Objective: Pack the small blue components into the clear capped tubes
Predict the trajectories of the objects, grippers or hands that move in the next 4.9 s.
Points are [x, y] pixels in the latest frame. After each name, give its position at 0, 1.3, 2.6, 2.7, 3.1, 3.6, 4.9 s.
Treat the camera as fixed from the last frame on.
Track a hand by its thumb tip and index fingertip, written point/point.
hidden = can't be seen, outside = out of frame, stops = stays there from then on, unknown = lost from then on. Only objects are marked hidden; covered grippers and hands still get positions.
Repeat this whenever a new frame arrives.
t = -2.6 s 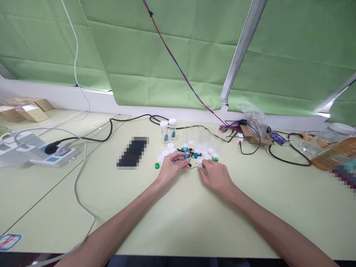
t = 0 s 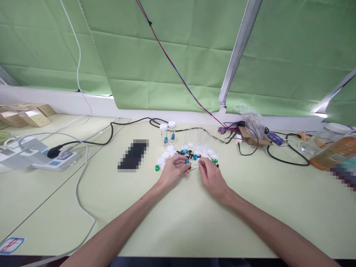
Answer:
small blue component with metal shaft: [187, 162] [189, 164] [188, 169] stops
right hand: [202, 165]/[197, 164] [201, 167]/[194, 163] [199, 171]/[193, 170] [199, 171]/[193, 171] [199, 171]/[193, 170] [200, 167]/[195, 167] [198, 168]/[193, 167]

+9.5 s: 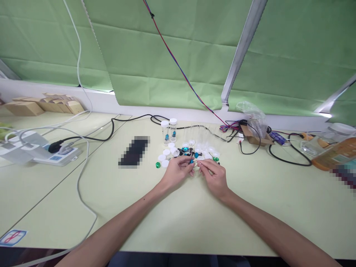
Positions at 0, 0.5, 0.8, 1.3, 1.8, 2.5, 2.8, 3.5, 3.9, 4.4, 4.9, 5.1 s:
right hand: [201, 165]/[195, 163] [200, 165]/[195, 164] [201, 164]/[194, 164] [201, 164]/[195, 165] [202, 161]/[199, 163] [203, 160]/[200, 168] [203, 159]/[200, 169] [202, 158]/[199, 169] [201, 163]/[200, 157] [205, 163]/[199, 161] [204, 162]/[200, 164] [203, 162]/[200, 165]

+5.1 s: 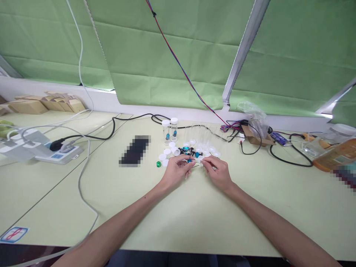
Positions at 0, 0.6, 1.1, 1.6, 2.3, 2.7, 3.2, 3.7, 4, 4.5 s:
right hand: [204, 161]/[201, 165] [201, 161]/[201, 166] [200, 162]/[200, 166] [202, 159]/[199, 159] [204, 163]/[198, 164] [201, 161]/[199, 165] [201, 160]/[203, 166] [201, 160]/[203, 167] [202, 159]/[202, 157] [205, 163]/[200, 162]

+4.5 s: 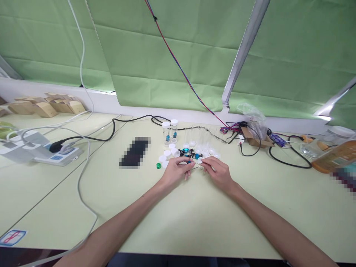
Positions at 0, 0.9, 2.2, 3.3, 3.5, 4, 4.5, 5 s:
right hand: [205, 164]/[199, 163] [201, 164]/[201, 170] [202, 161]/[200, 162] [202, 165]/[200, 168] [200, 164]/[201, 168] [201, 162]/[203, 171] [201, 160]/[205, 171] [201, 162]/[200, 159]

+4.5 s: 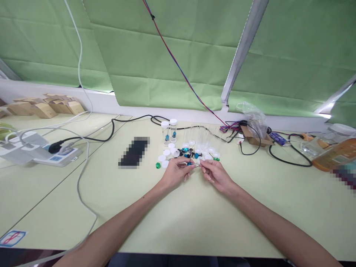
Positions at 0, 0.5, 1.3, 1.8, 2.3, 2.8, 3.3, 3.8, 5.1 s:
right hand: [201, 160]/[205, 170] [200, 161]/[200, 158] [205, 165]/[197, 164] [202, 163]/[198, 166] [198, 164]/[199, 166] [199, 164]/[200, 167] [200, 161]/[199, 164] [201, 165]/[196, 164] [199, 162]/[201, 169]

